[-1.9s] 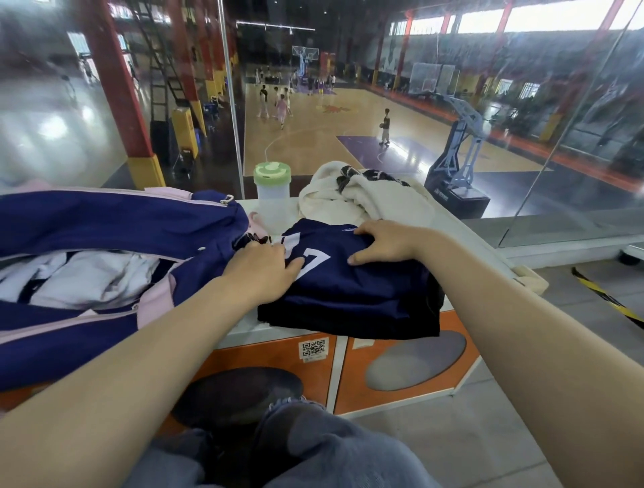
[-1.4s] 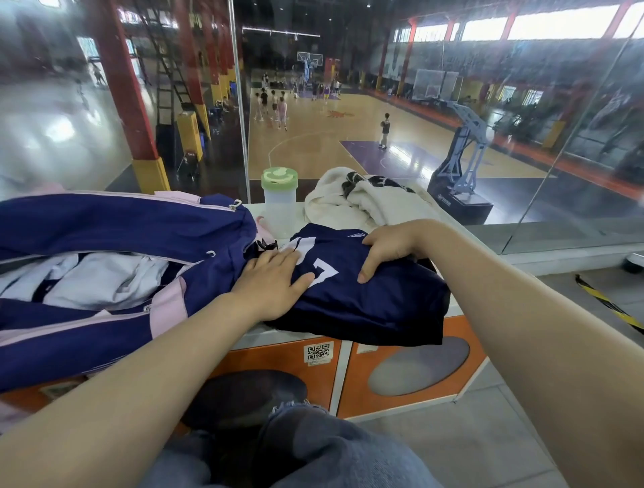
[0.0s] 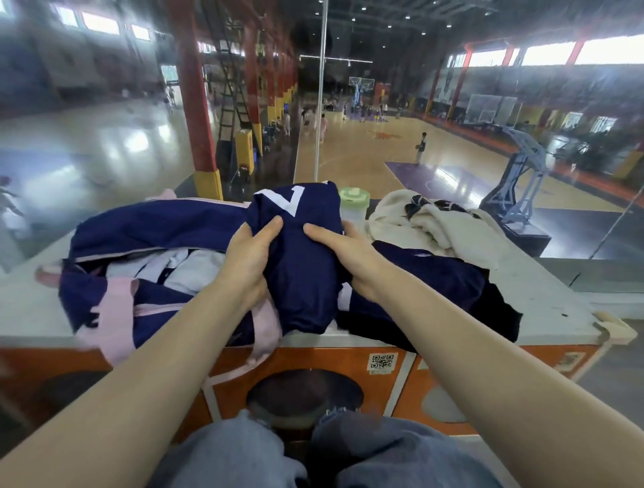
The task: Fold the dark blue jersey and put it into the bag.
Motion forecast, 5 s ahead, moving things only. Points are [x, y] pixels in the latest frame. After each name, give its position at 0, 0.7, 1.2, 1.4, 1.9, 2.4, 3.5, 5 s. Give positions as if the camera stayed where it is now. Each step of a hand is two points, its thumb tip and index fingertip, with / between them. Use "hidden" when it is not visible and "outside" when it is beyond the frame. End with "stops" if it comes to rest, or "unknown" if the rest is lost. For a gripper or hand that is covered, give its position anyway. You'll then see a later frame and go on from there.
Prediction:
dark blue jersey with white number: [299, 257] [215, 260] [212, 278] [209, 276] [133, 252] [110, 251] [126, 242] hidden
blue duffel bag with pink straps: [166, 272] [194, 279] [199, 278] [198, 277] [201, 271] [199, 275] [201, 275] [183, 269]
left hand: [283, 220]/[285, 215] [125, 252]/[121, 232] [91, 244]/[105, 250] [89, 221]/[119, 218] [87, 244]/[112, 186] [67, 261]/[97, 201] [87, 244]/[102, 191] [224, 229]/[252, 210]
right hand: [304, 227]/[310, 224] [216, 225]/[217, 229] [204, 245]/[213, 253] [190, 244]/[208, 256] [141, 221]/[144, 228] [116, 223]/[144, 234] [130, 280]/[148, 275] [292, 249]/[282, 244]

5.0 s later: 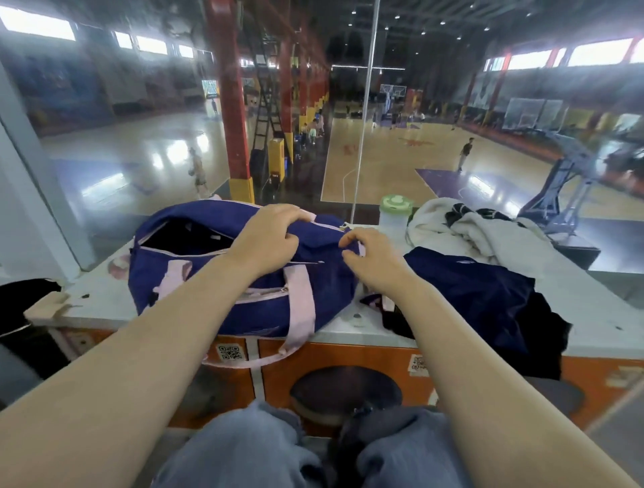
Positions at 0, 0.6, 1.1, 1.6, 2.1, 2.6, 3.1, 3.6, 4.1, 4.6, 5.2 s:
dark blue shorts with white waistband: [468, 292] [457, 286] [455, 291] [465, 292] [464, 292] [448, 284] [464, 301] [432, 298] [432, 291] [434, 275] [429, 277]
left hand: [287, 233]/[310, 216] [391, 291]/[387, 275] [378, 292]/[384, 298] [381, 281]/[385, 291] [424, 254]/[424, 276] [412, 256]/[417, 257] [499, 282]/[501, 284] [417, 249]/[427, 255] [412, 292]/[414, 283] [394, 269]/[397, 261] [413, 252]/[381, 219]
right hand: [346, 253]/[337, 248] [425, 290]/[428, 279] [386, 305]/[400, 292] [433, 265]/[423, 283] [414, 274]/[413, 297] [451, 297]/[463, 276] [527, 267]/[493, 273] [489, 234]/[453, 240] [457, 314]/[455, 312] [493, 314]/[492, 319] [477, 280]/[480, 271]

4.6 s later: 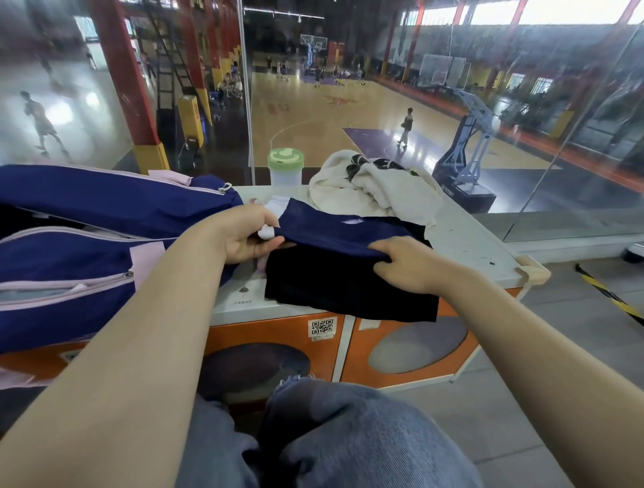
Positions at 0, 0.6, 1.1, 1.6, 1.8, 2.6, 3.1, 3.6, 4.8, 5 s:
dark blue shorts with white waistband: [337, 231] [334, 231] [331, 236] [331, 242] [340, 236] [279, 213] [183, 233] [137, 243] [85, 255] [92, 263]
blue duffel bag with pink straps: [101, 252] [101, 252] [101, 252] [101, 252] [101, 252] [101, 252] [101, 252] [102, 259] [134, 262] [139, 261]
left hand: [276, 230]/[282, 220] [297, 209]/[263, 174] [285, 209]/[266, 205] [280, 199]/[264, 191] [276, 199]/[251, 193] [199, 140]/[240, 152] [160, 177]/[178, 182] [54, 232]/[58, 227] [9, 233]/[34, 220] [97, 224]/[95, 227]
right hand: [377, 265]/[376, 270] [369, 232]/[374, 222] [323, 237]/[348, 236] [318, 240]/[337, 239] [324, 217]/[341, 226] [279, 187]/[277, 180] [171, 187]/[178, 182] [131, 185]/[133, 192] [101, 206]/[148, 193] [104, 203]/[147, 173]

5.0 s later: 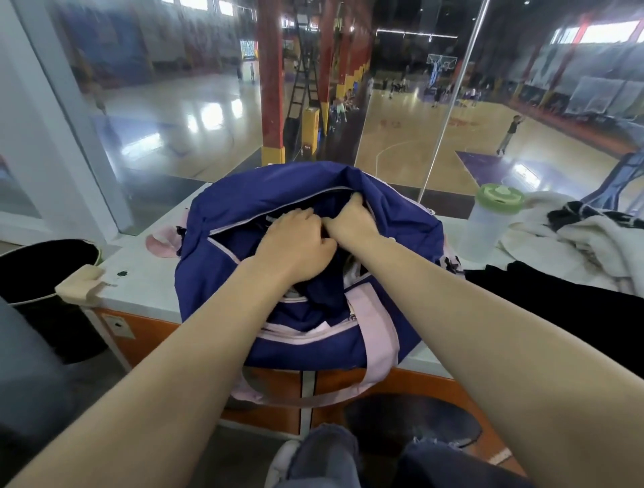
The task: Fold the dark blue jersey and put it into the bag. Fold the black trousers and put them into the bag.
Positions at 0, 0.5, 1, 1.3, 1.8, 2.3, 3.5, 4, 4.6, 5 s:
dark blue shorts with white waistband: [320, 277] [311, 237] [319, 236] [320, 237] [313, 232] [306, 247] stops
black trousers: [563, 317] [563, 317] [563, 317] [563, 317] [563, 317] [563, 317] [570, 330] [561, 324] [545, 314] [526, 312]
blue duffel bag with pink straps: [307, 267] [304, 252] [306, 256] [307, 257] [300, 257] [278, 251] stops
left hand: [325, 238]/[318, 239] [340, 253]/[332, 216] [341, 250]/[330, 215] [342, 251]/[329, 219] [348, 253]/[336, 240] [542, 299]/[535, 265] [542, 277]/[519, 282] [532, 312]/[524, 293] [525, 266]/[500, 257] [490, 269]/[456, 240]
right hand: [321, 216]/[356, 192] [342, 170]/[347, 149] [358, 281]/[369, 293] [372, 309]/[359, 318] [409, 288]/[389, 271] [551, 306]/[532, 290] [559, 331]/[551, 345] [554, 387]/[553, 345] outside outside/[622, 304]

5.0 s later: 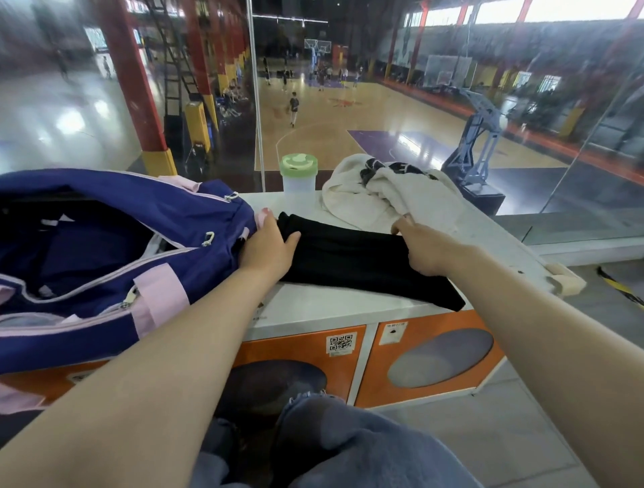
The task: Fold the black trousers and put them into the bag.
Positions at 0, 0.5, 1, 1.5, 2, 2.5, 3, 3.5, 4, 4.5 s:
black trousers: [362, 260] [352, 263] [361, 288] [334, 270] [216, 285] [12, 303] [37, 330] [127, 291] [180, 254] [156, 242]
blue duffel bag with pink straps: [106, 267] [106, 267] [106, 267] [106, 267] [106, 267] [106, 267] [135, 260] [108, 263] [103, 264] [97, 262]
left hand: [294, 230]/[267, 210] [298, 232]/[284, 216] [298, 236]/[299, 226] [266, 198]/[253, 195] [176, 217]/[192, 217] outside/[0, 226] [27, 270]/[41, 260] [141, 229]/[153, 240] [171, 209]/[172, 206] [176, 269]/[186, 230]
right hand: [411, 252]/[397, 235] [338, 254]/[350, 235] [340, 276]/[342, 271] [321, 234]/[312, 223] [198, 239]/[200, 222] [163, 209]/[165, 197] [179, 211]/[183, 199] [157, 165]/[149, 163] [165, 168]/[153, 161] [153, 183]/[182, 201]

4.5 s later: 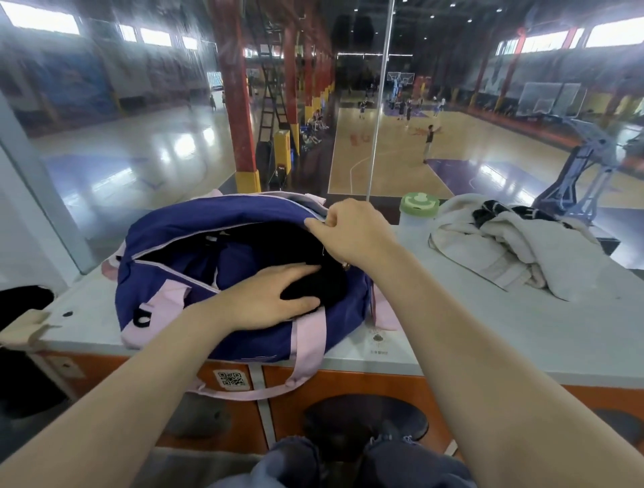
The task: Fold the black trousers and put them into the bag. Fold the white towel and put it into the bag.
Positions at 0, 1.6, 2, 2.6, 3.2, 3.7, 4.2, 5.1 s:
black trousers: [302, 270] hidden [281, 273] [309, 273] stops
white towel with black pattern: [515, 244] [515, 244] [515, 244] [515, 244] [507, 239] [499, 241] [552, 196] [616, 186]
blue duffel bag with pink straps: [241, 277] [249, 278] [250, 281] [254, 283] [285, 289] stops
right hand: [309, 219]/[332, 237] [308, 307]/[288, 309] [309, 292]/[331, 303] [333, 281]/[335, 271] [524, 245]/[524, 236] [529, 255]/[551, 243] outside outside

